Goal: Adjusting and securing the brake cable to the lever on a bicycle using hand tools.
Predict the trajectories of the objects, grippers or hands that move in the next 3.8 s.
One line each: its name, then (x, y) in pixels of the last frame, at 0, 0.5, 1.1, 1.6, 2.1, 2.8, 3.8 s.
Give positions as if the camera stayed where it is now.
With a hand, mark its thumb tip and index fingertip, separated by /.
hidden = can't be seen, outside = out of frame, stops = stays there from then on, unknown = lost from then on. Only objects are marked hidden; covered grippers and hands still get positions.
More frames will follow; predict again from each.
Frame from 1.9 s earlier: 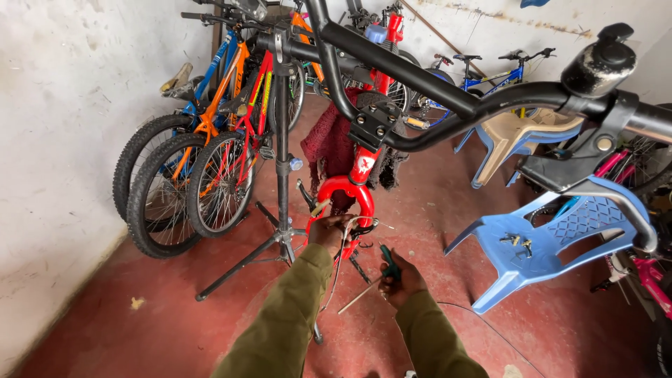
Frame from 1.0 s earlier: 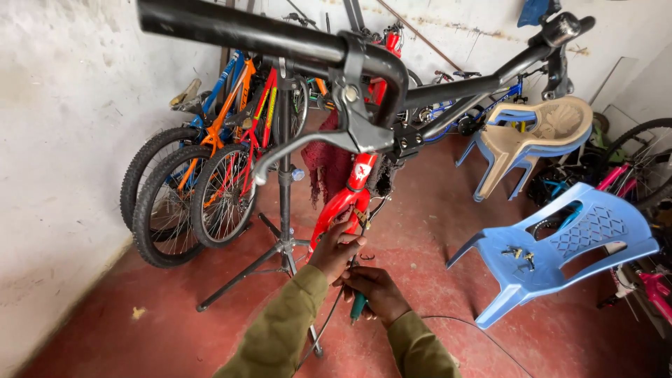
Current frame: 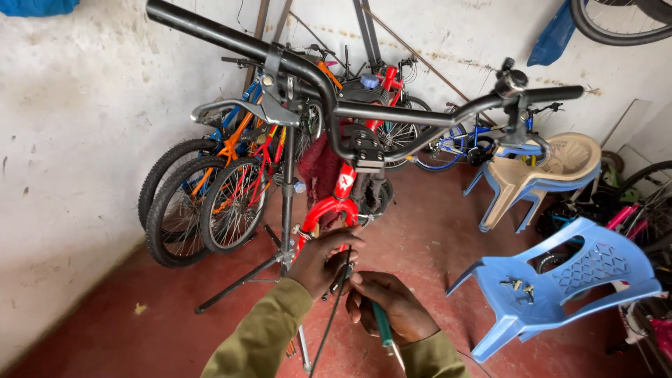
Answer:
teal-handled screwdriver: (383, 325) (389, 375) (352, 297) (365, 285) (371, 248) (405, 232) (407, 225)
black brake cable: (334, 310) (343, 341) (354, 234) (337, 248) (334, 255) (385, 170) (396, 271)
grey brake lever: (262, 110) (262, 110) (262, 110) (262, 110) (262, 110) (262, 110) (305, 147)
left hand: (356, 259)/(364, 247) (376, 247)/(378, 255) (358, 196)/(374, 166) (369, 167)/(378, 165) (363, 198)/(366, 193) (371, 185)/(384, 184) (280, 151)/(276, 133)
right hand: (354, 275)/(343, 293) (351, 341)/(350, 298) (348, 244)/(340, 253) (355, 232)/(351, 217) (373, 184)/(367, 173) (406, 165)/(395, 151) (409, 153)/(378, 159)

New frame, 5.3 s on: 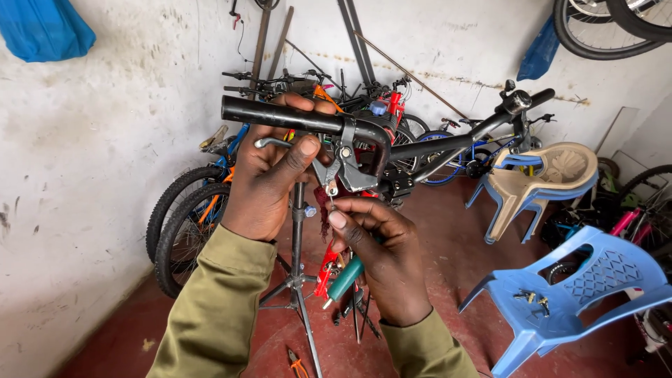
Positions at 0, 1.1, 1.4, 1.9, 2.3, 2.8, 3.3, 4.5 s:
teal-handled screwdriver: (345, 279) (342, 277) (348, 277) (335, 283) (328, 267) (330, 261) (327, 260) (308, 257)
black brake cable: (365, 310) (345, 309) (339, 315) (330, 318) (330, 307) (333, 306) (329, 304) (312, 336)
right hand: (333, 219)/(329, 208) (344, 209)/(325, 209) (345, 209)/(327, 208) (337, 218)/(332, 219) (325, 210)/(323, 194) (330, 206)/(331, 192) (325, 204)/(324, 195) (324, 205)/(329, 211)

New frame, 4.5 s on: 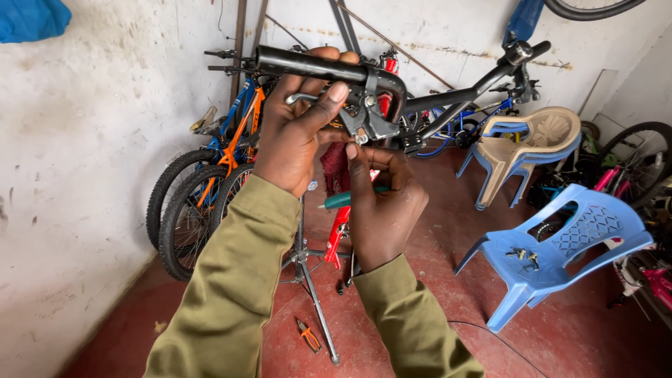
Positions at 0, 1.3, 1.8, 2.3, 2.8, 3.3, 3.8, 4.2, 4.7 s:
teal-handled screwdriver: (341, 200) (377, 208) (387, 199) (406, 183) (384, 173) (392, 165) (380, 156) (368, 156) (372, 163)
black brake cable: (352, 268) (392, 275) (410, 267) (430, 265) (415, 227) (428, 212) (391, 205) (381, 203) (388, 206)
black handlebar with red fork: (435, 101) (436, 108) (433, 107) (436, 100) (422, 87) stops
grey brake lever: (354, 118) (352, 118) (352, 117) (360, 118) (325, 100) (318, 98) (314, 98) (318, 99) (322, 99)
left hand: (344, 94)/(335, 55) (336, 91)/(335, 55) (337, 100)/(332, 51) (304, 112)/(310, 95) (348, 112)/(343, 90) (345, 111)/(336, 94) (341, 107)/(333, 94) (344, 107)/(337, 93) (346, 110)/(346, 94)
right hand: (354, 149)/(357, 157) (384, 153)/(386, 149) (381, 148)/(394, 119) (397, 128)/(394, 123) (365, 128)/(371, 105) (372, 127)/(375, 116) (356, 112)/(350, 110) (357, 98)/(356, 125) (354, 108)/(353, 106)

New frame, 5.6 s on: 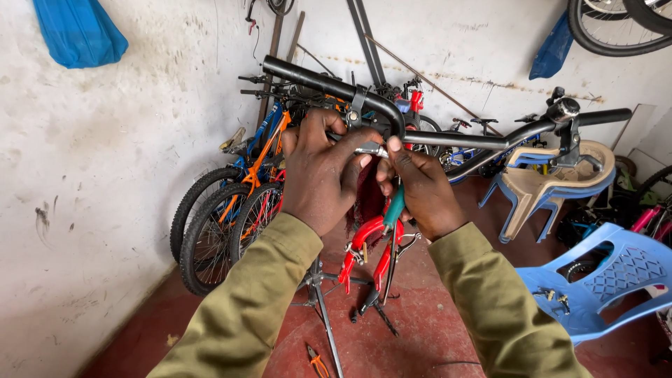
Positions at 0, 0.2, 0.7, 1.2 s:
teal-handled screwdriver: (395, 207) (403, 209) (393, 203) (381, 210)
black brake cable: (393, 262) (403, 263) (388, 262) (371, 259)

